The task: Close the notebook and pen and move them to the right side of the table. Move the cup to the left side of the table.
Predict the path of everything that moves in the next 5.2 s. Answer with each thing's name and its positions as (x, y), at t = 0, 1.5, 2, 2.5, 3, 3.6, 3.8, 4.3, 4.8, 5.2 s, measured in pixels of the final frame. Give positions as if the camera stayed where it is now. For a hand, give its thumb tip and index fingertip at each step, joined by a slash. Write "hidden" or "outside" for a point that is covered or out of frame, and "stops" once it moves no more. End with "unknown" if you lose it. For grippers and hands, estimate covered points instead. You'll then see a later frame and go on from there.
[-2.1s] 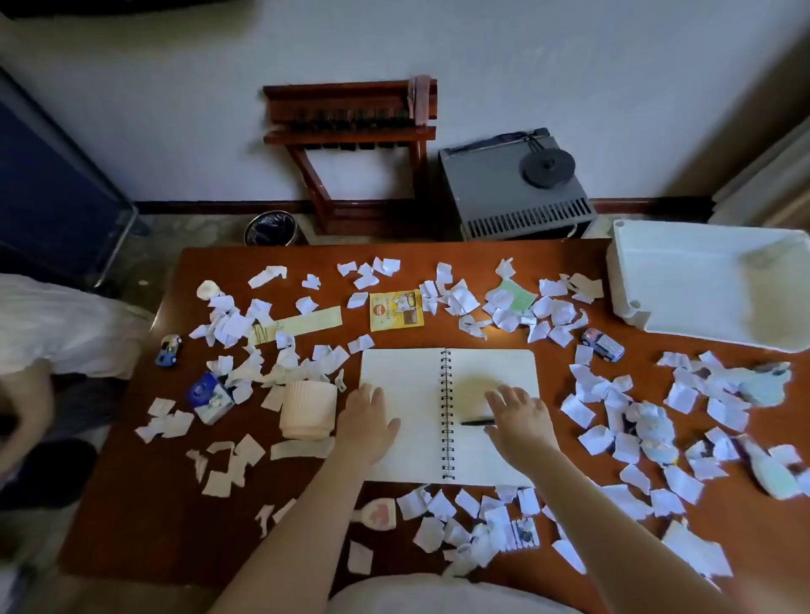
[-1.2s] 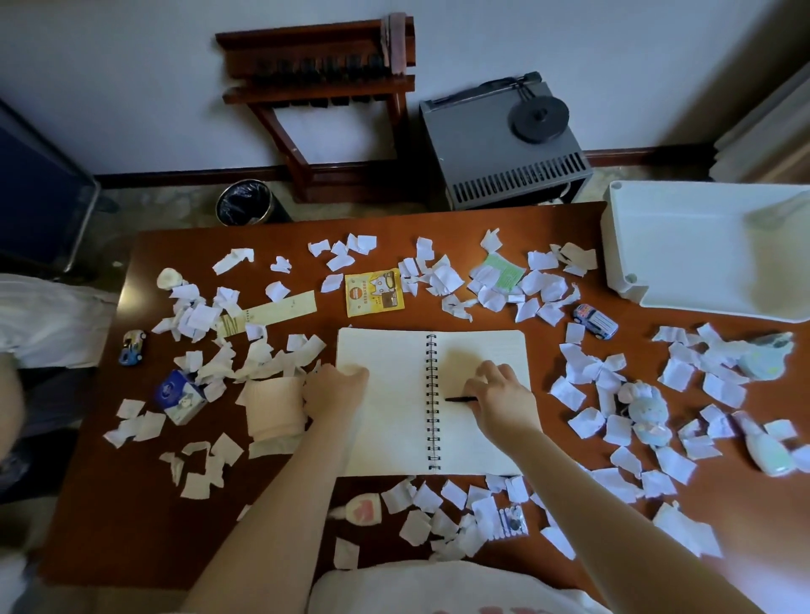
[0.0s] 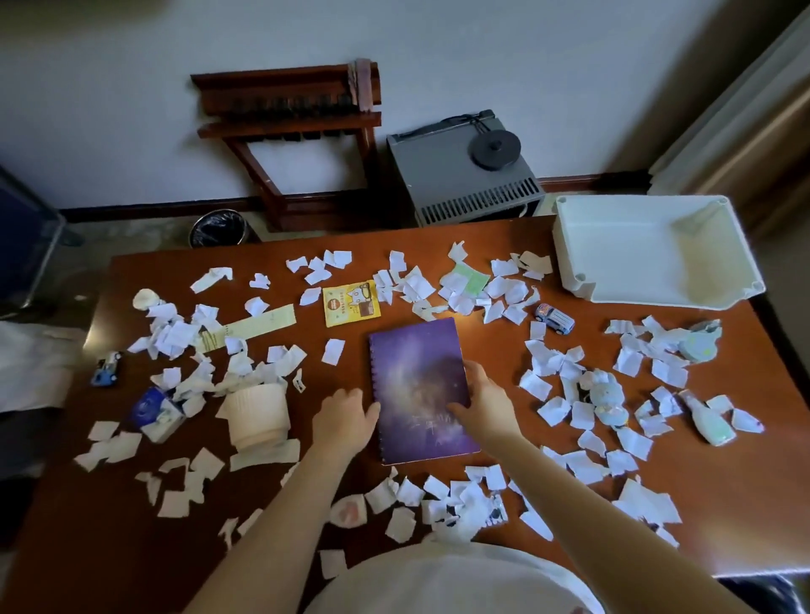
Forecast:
purple spiral notebook: (423, 391) (439, 394) (607, 455) outside outside (731, 464) (719, 442) stops
left hand: (376, 398)/(360, 399) (401, 405)/(380, 398) (543, 465)/(528, 435) (731, 453)/(735, 411) (742, 461)/(743, 421) (661, 447)/(665, 409) (666, 446)/(666, 408) (534, 426)/(521, 386) (255, 438)/(245, 418) (225, 402)/(225, 413)
right hand: (449, 402)/(460, 361) (465, 392)/(484, 370) (653, 454)/(675, 438) outside outside (762, 460)/(801, 437) (761, 458)/(790, 431) (596, 444)/(590, 406) (336, 445)/(338, 418) (259, 422)/(285, 395)

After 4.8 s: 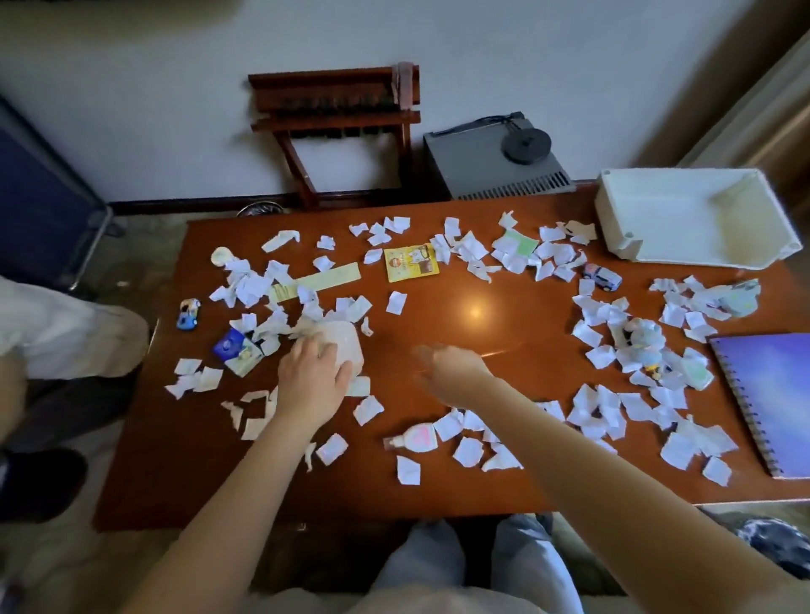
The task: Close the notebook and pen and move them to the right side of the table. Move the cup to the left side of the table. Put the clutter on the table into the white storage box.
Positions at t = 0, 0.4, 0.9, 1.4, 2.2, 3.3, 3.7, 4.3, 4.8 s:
white ribbed cup: (337, 346) (334, 345) (335, 354) (257, 417) (142, 398) (174, 403) stops
blue and white tissue pack: (237, 352) (237, 352) (237, 352) (237, 352) (237, 352) (237, 352) (237, 352) (314, 327) (330, 361)
small bottle with pink label: (416, 438) (416, 438) (416, 438) (416, 438) (416, 438) (416, 438) (416, 438) (412, 413) (431, 399)
left hand: (345, 359)/(331, 346) (311, 334)/(304, 349) (328, 349)/(309, 339) (263, 422)/(225, 397) (145, 404)/(94, 401) (197, 417)/(118, 394) (322, 389)/(305, 352) (331, 354)/(301, 316) (354, 383)/(312, 343)
right hand: (416, 368)/(414, 349) (341, 353)/(358, 336) (341, 375)/(358, 329) (272, 452)/(278, 403) (193, 398)/(184, 372) (258, 389)/(253, 359) (375, 399)/(368, 383) (411, 416)/(406, 405) (418, 404)/(423, 388)

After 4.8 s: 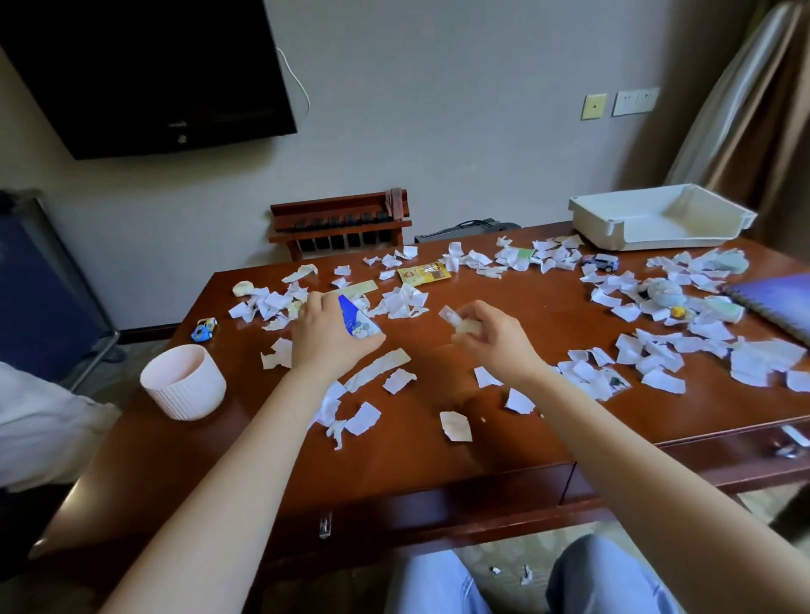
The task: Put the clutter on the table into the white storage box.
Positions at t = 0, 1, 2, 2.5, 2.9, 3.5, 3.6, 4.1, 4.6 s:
blue and white tissue pack: (356, 318) (610, 204) (591, 234) stops
small bottle with pink label: (466, 325) (667, 207) (617, 228) (624, 223) (622, 231) stops
silver-blue toy car: (601, 262) (601, 262) (601, 262) (601, 262) (601, 262) (605, 262) (606, 263) (615, 256) (632, 202)
small bottle with green label: (719, 308) (719, 308) (719, 308) (719, 308) (719, 308) (719, 308) (719, 308) (716, 307) (686, 216)
left hand: (383, 328)/(338, 295) (609, 182)/(589, 185) (595, 212)/(591, 213) (593, 218)/(584, 216) (587, 232)/(580, 228) (606, 263)/(593, 261) (604, 268)/(594, 263) (613, 263)/(604, 255) (633, 209)/(620, 206)
right hand: (453, 332)/(456, 317) (663, 204)/(664, 204) (619, 224)/(624, 223) (632, 215)/(629, 217) (645, 251)/(647, 262) (693, 291)/(691, 287) (699, 300)/(699, 296) (690, 300)/(702, 298) (676, 207)/(681, 209)

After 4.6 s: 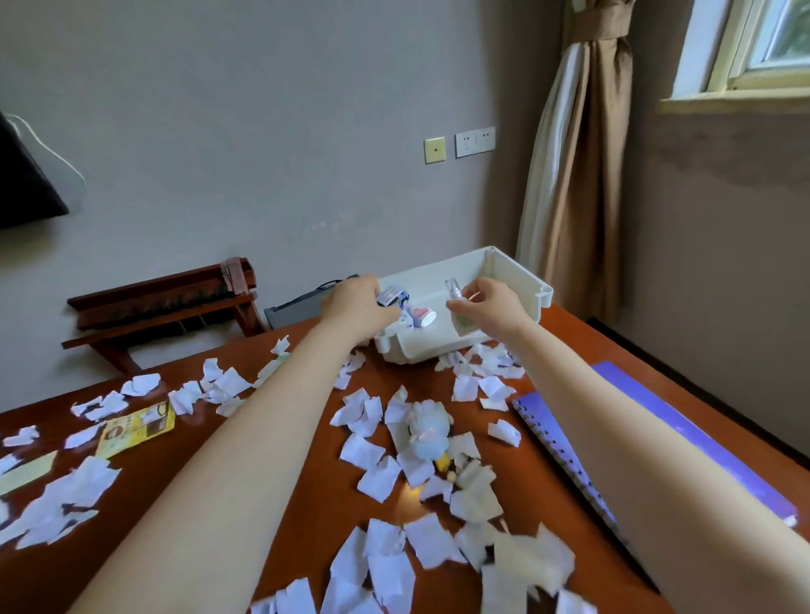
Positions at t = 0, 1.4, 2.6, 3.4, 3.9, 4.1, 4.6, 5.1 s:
silver-blue toy car: (391, 297) (465, 299) (457, 302) stops
small bottle with green label: (461, 309) (504, 303) (437, 307) stops
pale blue bunny toy: (429, 429) hidden (429, 440) (417, 360) (401, 287) (397, 270) (400, 270) (421, 322)
mint green correction tape: (532, 349) (532, 349) (517, 350) (534, 322) (494, 272) (479, 273) (472, 293) (477, 295)
left hand: (394, 308)/(377, 304) (456, 296)/(443, 292) (448, 408)/(405, 401) (432, 361)/(398, 344) (415, 289)/(404, 271) (412, 274)/(401, 260) (421, 265)/(400, 264) (427, 310)/(409, 311)
right hand: (447, 298)/(459, 296) (500, 287)/(501, 273) (514, 337)/(547, 333) (518, 335)/(532, 309) (483, 284)/(501, 266) (483, 282)/(488, 268) (469, 284)/(475, 286) (471, 308)/(469, 304)

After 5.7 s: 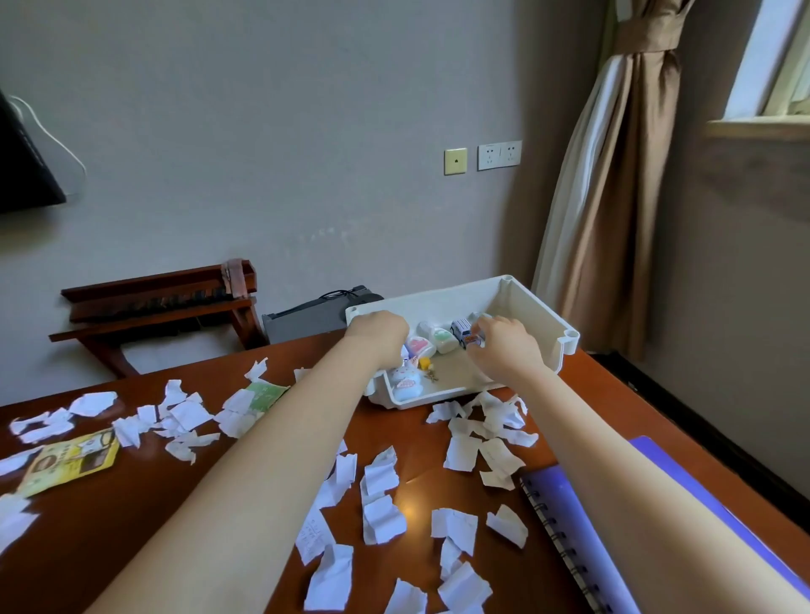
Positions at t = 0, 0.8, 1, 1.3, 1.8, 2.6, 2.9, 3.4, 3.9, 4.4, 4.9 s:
yellow snack packet: (68, 461) (68, 461) (64, 463) (72, 469) (14, 455) (431, 318) (464, 366) (457, 371) stops
small green packet: (265, 395) (265, 395) (257, 393) (265, 398) (223, 377) (509, 304) (512, 303) (454, 370) stops
left hand: (389, 350)/(392, 345) (129, 419)/(128, 423) (87, 447)/(93, 425) (106, 464)/(83, 437) (41, 426)/(31, 426) (433, 296)/(434, 294) (466, 346)/(467, 344) (380, 325)/(377, 315) (316, 365)/(304, 371) outside outside
right hand: (475, 340)/(474, 330) (270, 386)/(270, 377) (267, 390)/(272, 378) (262, 408)/(272, 389) (233, 360)/(239, 378) (531, 295)/(523, 296) (535, 296)/(526, 297) (445, 348)/(441, 347) (398, 349)/(399, 329) outside outside

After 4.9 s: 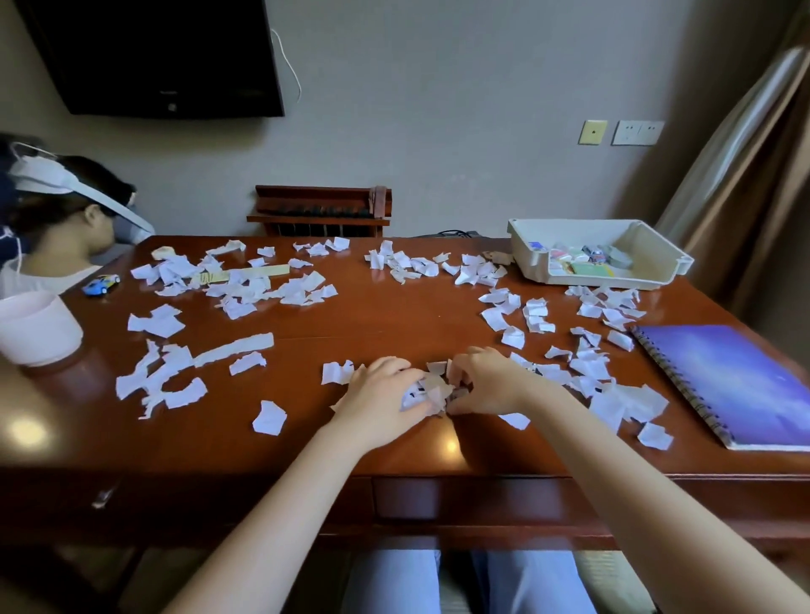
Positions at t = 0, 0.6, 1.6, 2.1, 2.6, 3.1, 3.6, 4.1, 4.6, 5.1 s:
small striped pack: (456, 392) (396, 308) (343, 274) (349, 268) (435, 239) (611, 250) (621, 279) hidden hidden hidden
long pale green sachet: (240, 275) (240, 275) (254, 276) (257, 265) (361, 236) (545, 232) (582, 215) (571, 220) (548, 238) (539, 230)
left hand: (435, 395)/(427, 367) (361, 325)/(353, 303) (276, 279)/(265, 277) (278, 242)/(270, 248) (365, 187)/(363, 192) (545, 190)/(544, 197) (577, 180)/(578, 188) (548, 193)/(539, 201) (523, 236)/(513, 231) (503, 233)/(494, 230)
right hand: (446, 408)/(452, 383) (391, 308)/(405, 323) (343, 272)/(347, 277) (348, 266)/(351, 271) (441, 239)/(438, 243) (623, 246)/(613, 243) (629, 258)/(624, 255) (583, 240)/(579, 234) (582, 232)/(568, 232) (555, 230)/(556, 221)

